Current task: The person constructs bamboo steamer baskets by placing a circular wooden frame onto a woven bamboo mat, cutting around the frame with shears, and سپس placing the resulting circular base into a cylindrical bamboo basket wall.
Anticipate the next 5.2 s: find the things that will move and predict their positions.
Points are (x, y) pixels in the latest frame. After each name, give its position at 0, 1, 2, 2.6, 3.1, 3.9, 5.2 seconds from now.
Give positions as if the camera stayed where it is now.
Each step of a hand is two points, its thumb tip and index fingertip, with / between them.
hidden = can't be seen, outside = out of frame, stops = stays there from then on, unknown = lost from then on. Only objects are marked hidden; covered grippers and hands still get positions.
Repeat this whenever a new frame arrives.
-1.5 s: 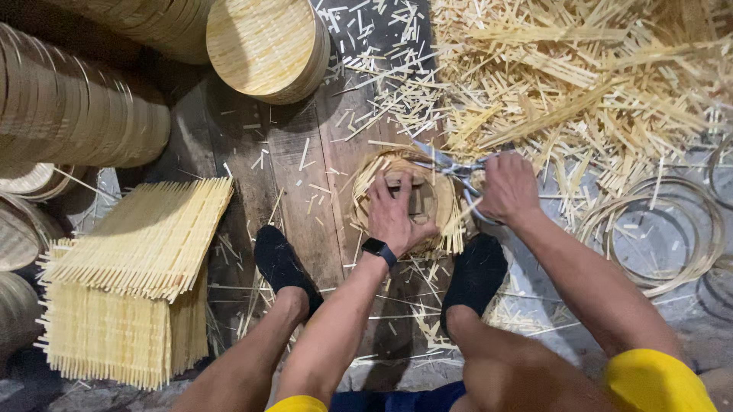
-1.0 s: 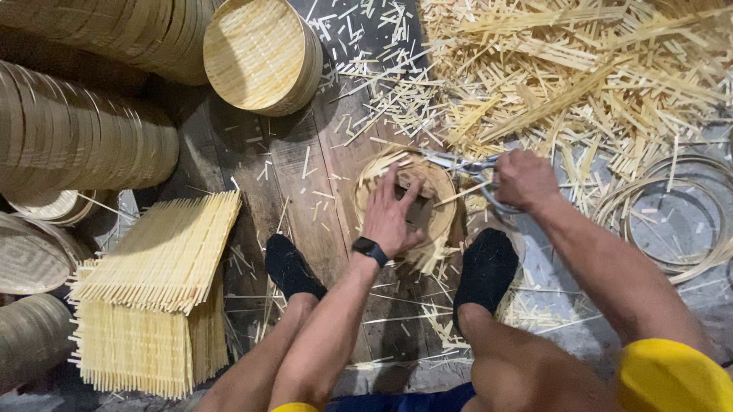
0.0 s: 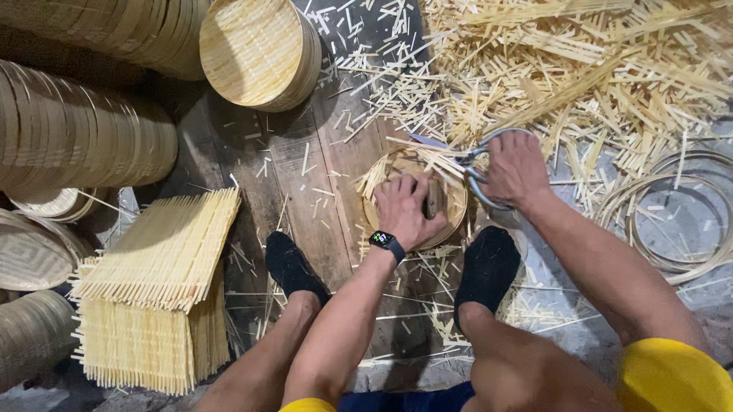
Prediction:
large metal shears: (470, 160) (482, 162) (471, 156) (483, 164) (541, 129) (548, 147) (543, 156)
bunch of woven bamboo offcuts: hidden hidden (456, 174) (468, 186) (477, 187) (522, 148) (543, 100)
left hand: (442, 217)/(426, 171) (442, 205)/(392, 160) (440, 196)/(396, 176) (435, 226)/(423, 179) (425, 200)/(409, 179) (395, 137)/(388, 137) (375, 197)/(373, 196)
right hand: (487, 170)/(512, 154) (489, 176)/(507, 155) (499, 167)/(508, 156) (490, 175)/(505, 164) (525, 143)/(532, 149) (542, 175)/(567, 168) (487, 185)/(483, 197)

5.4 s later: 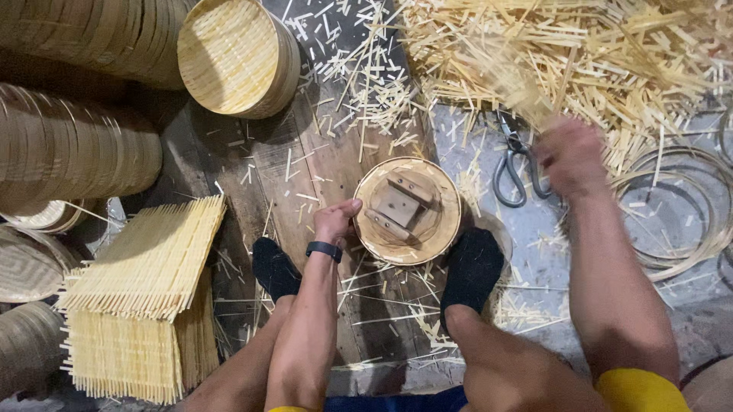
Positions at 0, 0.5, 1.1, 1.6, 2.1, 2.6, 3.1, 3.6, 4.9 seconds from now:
round wooden mold with handle: (407, 209) (410, 207) (414, 187) (415, 201) (418, 211) (464, 213) (458, 210) (456, 191) (296, 251)
round woven bamboo tray: (407, 211) (410, 208) (415, 186) (411, 186) (388, 187) (366, 180) (375, 140) (224, 43) (230, 64)
square woven bamboo mat: (147, 257) (147, 257) (147, 257) (147, 257) (147, 257) (147, 257) (147, 257) (147, 257) (129, 279)
left hand: (358, 203)/(357, 202) (363, 203)/(358, 201) (388, 219)/(395, 222) (397, 215)/(384, 184) (341, 175)/(349, 172) (337, 219)/(337, 212) (339, 190)/(352, 177) (257, 104)/(265, 88) (167, 236)/(172, 242)
right hand: (548, 133)/(543, 138) (457, 200)/(460, 202) (457, 200)/(461, 203) (416, 212)/(441, 184) (421, 214)/(436, 182) (502, 225)/(498, 191) (508, 221)/(501, 189) (513, 212)/(508, 185) (471, 206)/(460, 211)

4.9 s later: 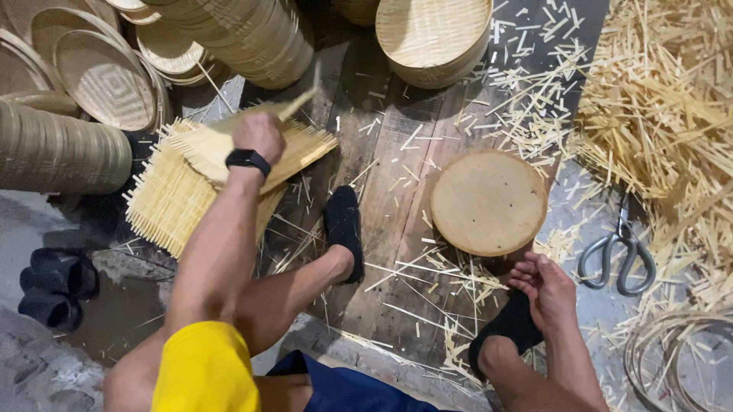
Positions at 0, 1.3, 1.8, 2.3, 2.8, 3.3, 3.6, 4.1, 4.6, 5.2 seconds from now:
square woven bamboo mat: (235, 137) (533, 204) (489, 196) (493, 187) (492, 203) stops
square woven bamboo mat: (235, 142) (372, 66) (232, 163) stops
thin bamboo hoop: hidden hidden hidden hidden outside outside (630, 229) (488, 316) (512, 211) (487, 215)
left hand: (278, 123)/(276, 130) (349, 124)/(333, 113) (428, 180)/(413, 167) (433, 183)/(423, 174) (383, 157)/(370, 147) (502, 185)/(503, 166) (607, 222)/(641, 217) (472, 185)/(487, 251) (429, 182)/(442, 181) (429, 149)/(424, 171)
right hand: (544, 256)/(528, 255) (577, 243)/(577, 232) (533, 216)/(545, 209) (578, 233)/(592, 229) (657, 374)/(658, 374) outside (639, 338)/(678, 317) (491, 262)/(486, 247) (591, 208)/(566, 209) (606, 203)/(587, 224)

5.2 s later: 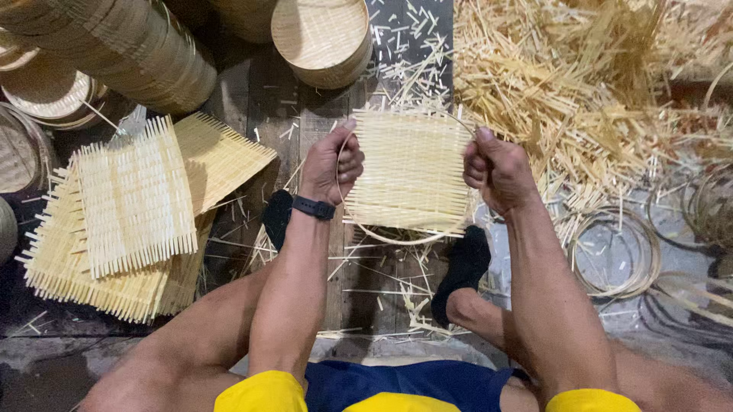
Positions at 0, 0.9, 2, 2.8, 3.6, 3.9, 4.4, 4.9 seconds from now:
round wooden mold with handle: hidden hidden hidden hidden hidden (428, 148) (412, 200) (430, 181)
square woven bamboo mat: (410, 172) (410, 172) (410, 172) (433, 150) (419, 162) (434, 143) (414, 200) (430, 181)
thin bamboo hoop: (407, 175) (409, 173) (412, 179) (425, 157) (419, 163) (431, 145) (413, 201) (429, 183)
left hand: (349, 120)/(349, 140) (363, 161)/(357, 159) (370, 165)/(367, 164) (421, 108)/(420, 114) (425, 107)/(413, 111) (439, 141)/(430, 113) (393, 265)/(386, 249) (447, 192)/(430, 148)
right hand: (485, 135)/(478, 155) (459, 166)/(465, 161) (461, 174)/(466, 170) (395, 192)/(400, 164) (442, 112)/(441, 136) (612, 162)/(618, 165) (533, 257)/(534, 256) (519, 233)/(523, 231)

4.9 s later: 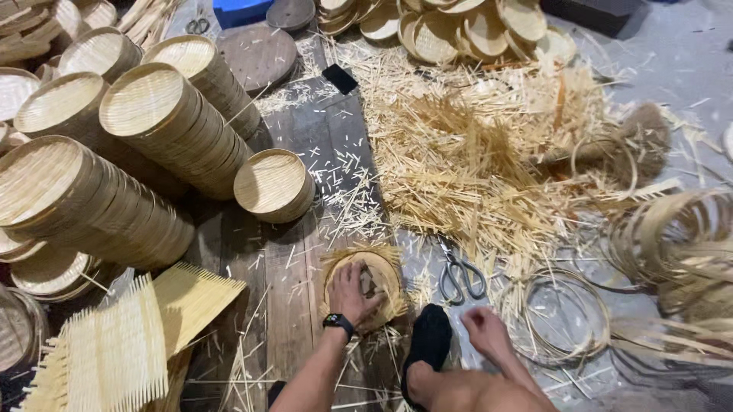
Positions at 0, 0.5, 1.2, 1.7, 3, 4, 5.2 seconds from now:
large metal shears: (457, 270) (454, 275) (421, 284) (421, 273) (421, 269) (410, 266) (399, 261)
round wooden mold with handle: (363, 287) (362, 265) (368, 270) (371, 273) (366, 283) stops
square woven bamboo mat: (363, 287) (362, 265) (369, 268) (372, 272) (366, 282) stops
thin bamboo hoop: (363, 288) (361, 265) (368, 270) (371, 273) (365, 282) stops
left hand: (382, 293)/(358, 258) (382, 290)/(360, 247) (396, 282)/(362, 248) (389, 292)/(373, 252) (383, 298)/(364, 260) (376, 315)/(383, 272) (370, 297)/(351, 253)
right hand: (466, 315)/(472, 312) (456, 296)/(470, 284) (425, 298)/(443, 292) (427, 284)/(444, 284) (423, 279)/(438, 272) (428, 276)/(439, 273) (421, 275)/(432, 269)

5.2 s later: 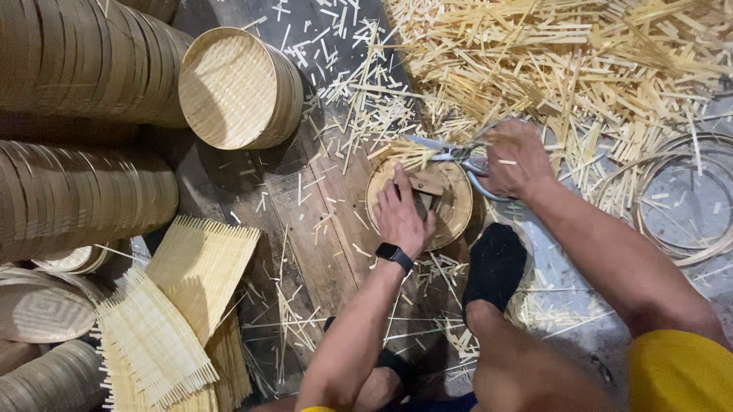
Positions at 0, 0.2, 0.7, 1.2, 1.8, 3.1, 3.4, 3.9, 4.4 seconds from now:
large metal shears: (460, 154) (481, 159) (472, 160) (483, 150) (596, 145) (538, 170) stops
round wooden mold with handle: (419, 200) (415, 199) (416, 203) (409, 209) (412, 203) (420, 215) (420, 215) (414, 213) (424, 219)
square woven bamboo mat: (419, 199) (415, 199) (416, 203) (409, 209) (412, 203) (420, 215) (420, 215) (414, 213) (424, 219)
thin bamboo hoop: (419, 200) (415, 199) (416, 203) (409, 209) (412, 203) (420, 215) (420, 215) (414, 213) (424, 219)
left hand: (427, 212)/(391, 165) (413, 219)/(405, 161) (446, 227)/(412, 170) (428, 242)/(423, 185) (442, 217)/(406, 174) (415, 156)/(410, 151) (422, 164)/(416, 158) (374, 172)/(372, 177) (373, 210)/(369, 210)
right hand: (495, 168)/(511, 156) (492, 170)/(515, 161) (490, 172)/(517, 157) (515, 161)/(527, 158) (583, 161)/(594, 160) (457, 195)/(465, 189) (454, 194)/(461, 191) (462, 210)/(467, 207) (468, 212)/(471, 214)

